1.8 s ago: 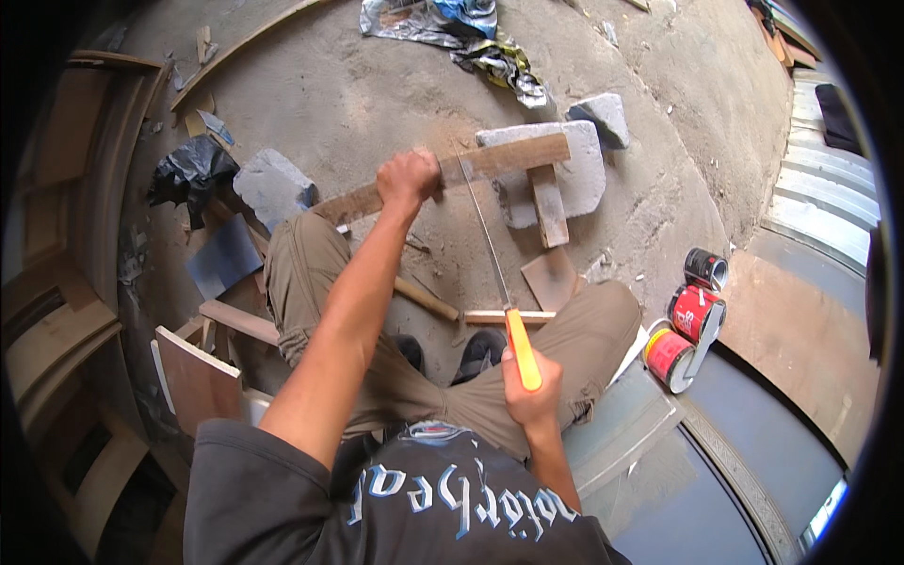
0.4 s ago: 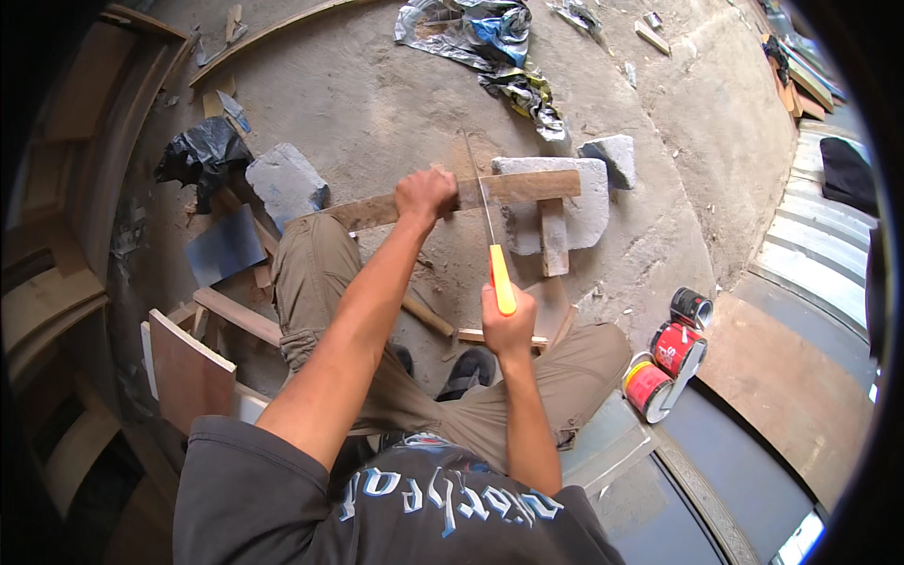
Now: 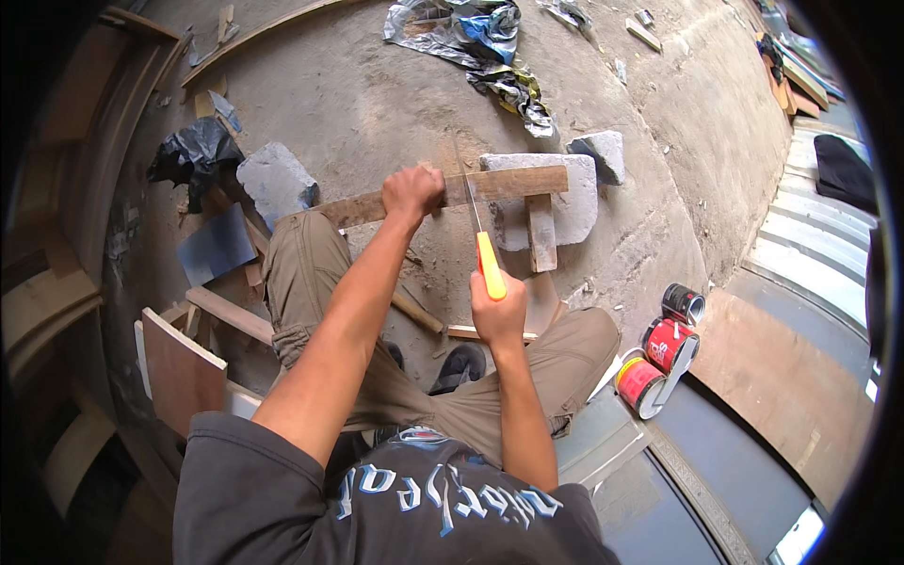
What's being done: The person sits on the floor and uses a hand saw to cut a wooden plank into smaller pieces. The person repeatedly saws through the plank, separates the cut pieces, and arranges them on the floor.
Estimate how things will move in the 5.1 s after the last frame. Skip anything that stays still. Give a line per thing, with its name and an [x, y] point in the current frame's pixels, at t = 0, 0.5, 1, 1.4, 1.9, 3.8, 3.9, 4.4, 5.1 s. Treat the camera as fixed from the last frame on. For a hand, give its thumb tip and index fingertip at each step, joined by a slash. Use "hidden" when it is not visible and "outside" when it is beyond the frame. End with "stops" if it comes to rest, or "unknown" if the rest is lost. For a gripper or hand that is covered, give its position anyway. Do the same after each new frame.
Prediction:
hand saw with orange and yellow handle: [479, 229] [476, 250] [485, 309] [485, 296] [471, 262] [511, 243] [572, 205] [587, 190] [577, 186]
long brown wooden plank: [438, 192] [436, 188] [434, 190] [435, 191] [422, 186] [410, 183] [410, 182] [408, 173] [410, 175]
narrow pale wooden slat: [541, 230] [541, 230] [541, 230] [541, 230] [541, 230] [541, 230] [541, 230] [535, 208] [528, 176]
left hand: [433, 174]/[421, 189] [428, 171]/[416, 187] [428, 171]/[415, 188] [427, 164]/[416, 181] [435, 162]/[426, 175] [421, 160]/[405, 172] [420, 160]/[406, 171] [417, 152]/[405, 160] [420, 152]/[405, 164]
right hand: [478, 287]/[483, 298] [475, 301]/[478, 311] [479, 352]/[480, 350] [481, 344]/[483, 354] [455, 313]/[459, 322] [497, 308]/[500, 319] [536, 257]/[548, 259] [547, 233]/[564, 232] [532, 216]/[552, 218]

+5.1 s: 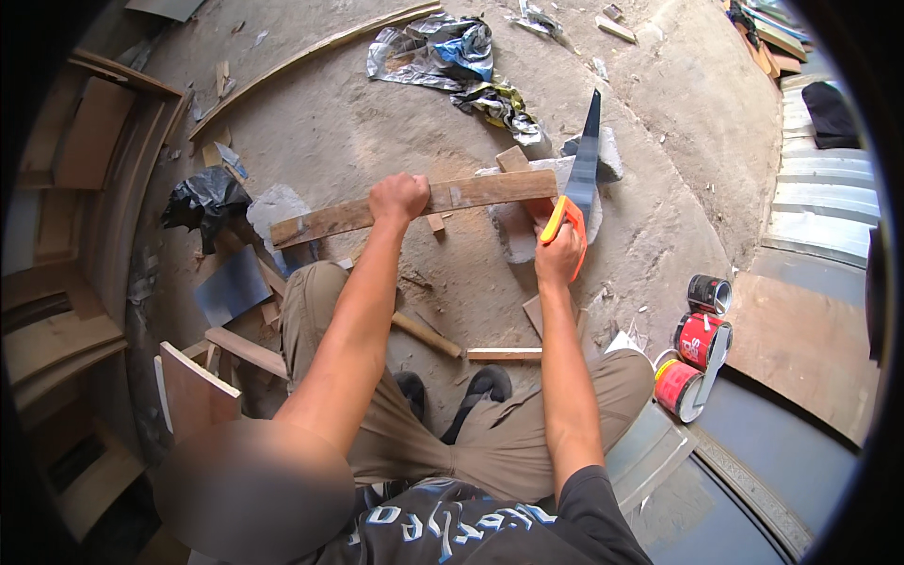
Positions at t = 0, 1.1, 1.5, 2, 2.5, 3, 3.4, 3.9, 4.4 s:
hand saw with orange and yellow handle: [579, 191] [461, 249] [466, 246] [470, 240] [468, 260] [467, 268] [463, 254] [471, 313] [477, 258]
right hand: [540, 228]/[560, 227] [460, 304]/[468, 325] [460, 295]/[470, 322] [455, 291]/[467, 314] [459, 313]/[469, 327] [467, 332]/[470, 341] [463, 322]/[466, 334] [467, 353]/[470, 362] [464, 314]/[469, 320]

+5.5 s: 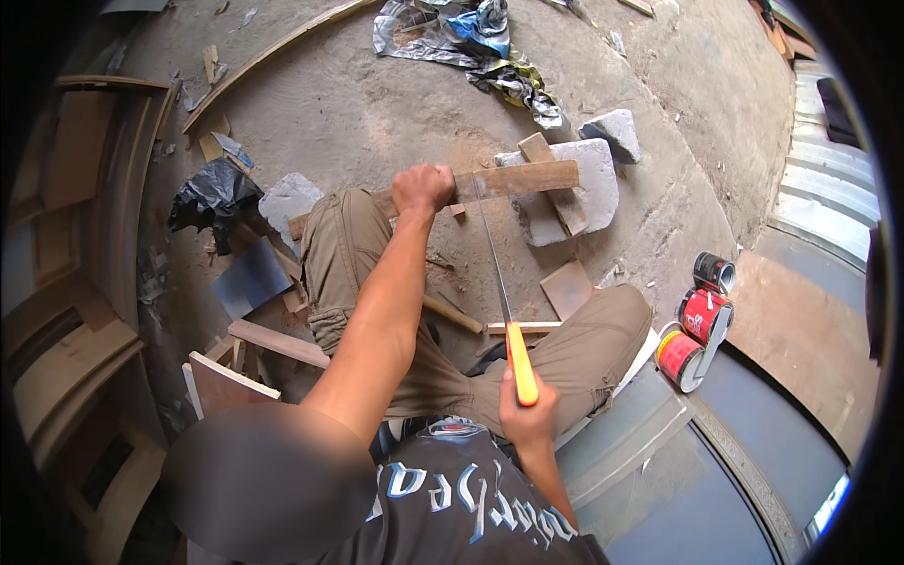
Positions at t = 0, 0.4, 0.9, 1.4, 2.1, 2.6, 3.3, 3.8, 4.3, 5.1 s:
hand saw with orange and yellow handle: [506, 304] [503, 306] [496, 243] [495, 224] [492, 240] [490, 215] [509, 262] [496, 244] [498, 300] [499, 314]
right hand: [502, 355]/[506, 363] [497, 354]/[499, 352] [495, 299]/[501, 310] [495, 285]/[499, 296] [489, 296]/[495, 307] [485, 277]/[490, 286] [497, 318]/[500, 326] [490, 303]/[494, 315] [497, 348]/[500, 354] [499, 357]/[501, 363]

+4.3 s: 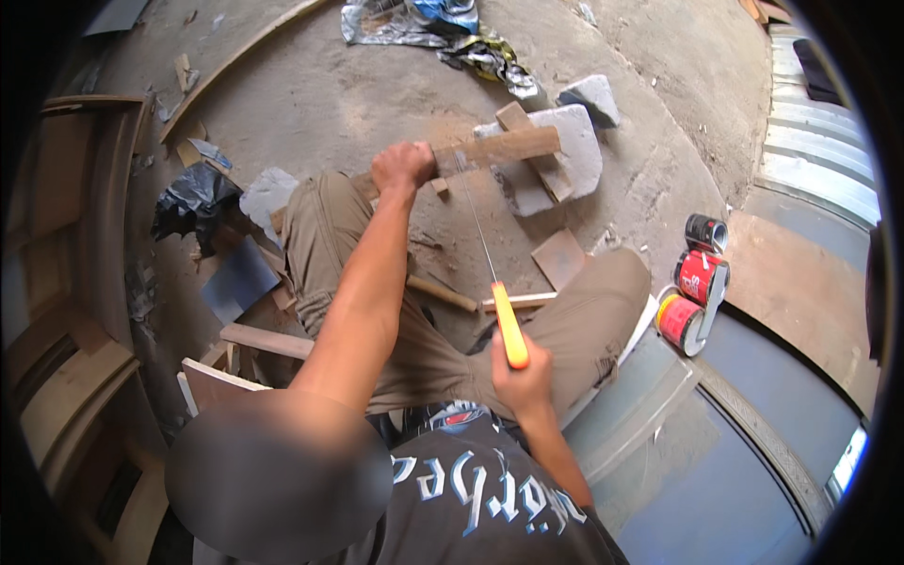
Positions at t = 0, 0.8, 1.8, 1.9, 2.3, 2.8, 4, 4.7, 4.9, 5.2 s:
hand saw with orange and yellow handle: [493, 271] [496, 285] [483, 216] [492, 262] [494, 275] [489, 227] [477, 208] [558, 192] [605, 143] [582, 150]
long brown wooden plank: [412, 167] [414, 168] [419, 169] [413, 170] [413, 170] [418, 171] [369, 190] [373, 194] [375, 184] [382, 155]
left hand: [420, 148]/[411, 162] [420, 145]/[412, 159] [427, 155]/[417, 169] [424, 150]/[415, 165] [423, 146]/[414, 161] [426, 149]/[417, 163] [432, 161]/[422, 174] [432, 158]/[420, 167] [437, 136]/[421, 139] [424, 92]/[412, 102]
right hand: [496, 321]/[500, 327] [499, 329]/[501, 336] [487, 279]/[490, 289] [494, 316]/[498, 323] [497, 327]/[499, 327] [490, 280]/[494, 294] [482, 262]/[488, 272] [561, 250]/[573, 237] [609, 228]/[640, 212] [569, 220]/[591, 209]

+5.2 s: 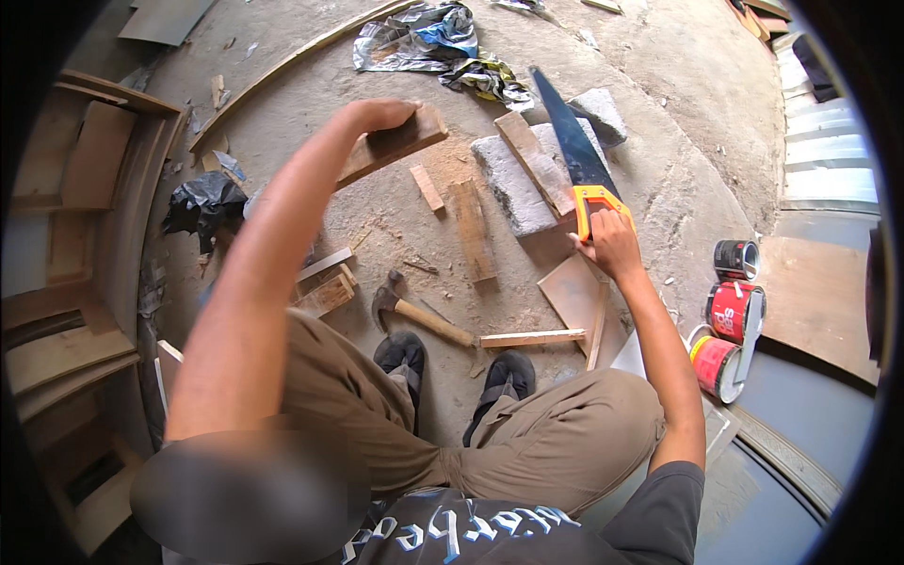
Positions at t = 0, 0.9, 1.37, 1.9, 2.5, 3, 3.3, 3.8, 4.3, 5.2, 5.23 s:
long brown wooden plank: [360, 158] [346, 208] [313, 222] [302, 226] stops
short sawn wooden piece: [473, 232] [491, 238] [517, 271] [458, 263] [469, 290] [415, 248] [360, 261] [311, 295] [311, 289] [341, 287] [350, 295]
left hand: [413, 109]/[406, 123] [400, 142]/[387, 169] [375, 188]/[359, 203] [483, 271]/[478, 231] [477, 314]/[483, 269] [434, 278]/[436, 224] [374, 290]/[371, 237] [330, 309]/[318, 270] [326, 297]/[313, 271] [362, 304]/[350, 256] [367, 310]/[358, 261]
right hand: [575, 241]/[597, 226] [505, 246]/[487, 235] [507, 287]/[512, 263] [475, 289]/[488, 256] [511, 259]/[504, 261] [501, 229]/[491, 222] [425, 215]/[412, 226] [448, 221]/[458, 199] [528, 178]/[541, 150] [390, 279]/[389, 258] [389, 278]/[385, 259]

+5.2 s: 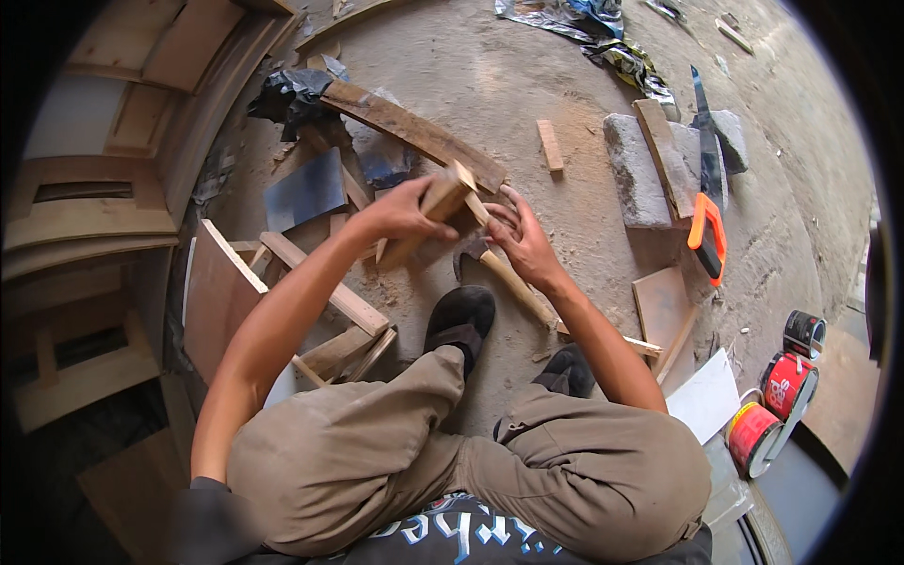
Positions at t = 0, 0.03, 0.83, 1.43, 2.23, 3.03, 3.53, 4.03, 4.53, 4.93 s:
long brown wooden plank: [415, 133] [415, 133] [421, 135] [562, 134] [425, 95] [476, 120] [592, 128] [600, 146] [558, 145] [565, 134]
short sawn wooden piece: [431, 215] [438, 227] [565, 230] [624, 263] [614, 272] [612, 273] [614, 282] [613, 282] [612, 277] [636, 246]
short sawn wooden piece: [418, 226] [421, 231] [454, 237] stops
blue-stained concrete chunk: [383, 141] [383, 141] [383, 141] [383, 141] [386, 134] [495, 145] [569, 175] [529, 162] stops
left hand: [450, 239]/[450, 186] [454, 247]/[457, 194] [446, 173]/[460, 128] [572, 167]/[585, 121] [458, 99]/[440, 64] [501, 134]/[484, 112] [595, 154]/[584, 109] [604, 199]/[621, 133] [570, 179]/[579, 126] [584, 160]/[577, 113]
right hand: [492, 220]/[492, 202] [492, 218]/[487, 202] [624, 258]/[606, 253] [663, 306]/[649, 296] [650, 286]/[652, 289] [652, 286]/[653, 287] [651, 299]/[653, 300] [649, 299]/[652, 301] [648, 293]/[651, 295] [658, 217]/[677, 207]

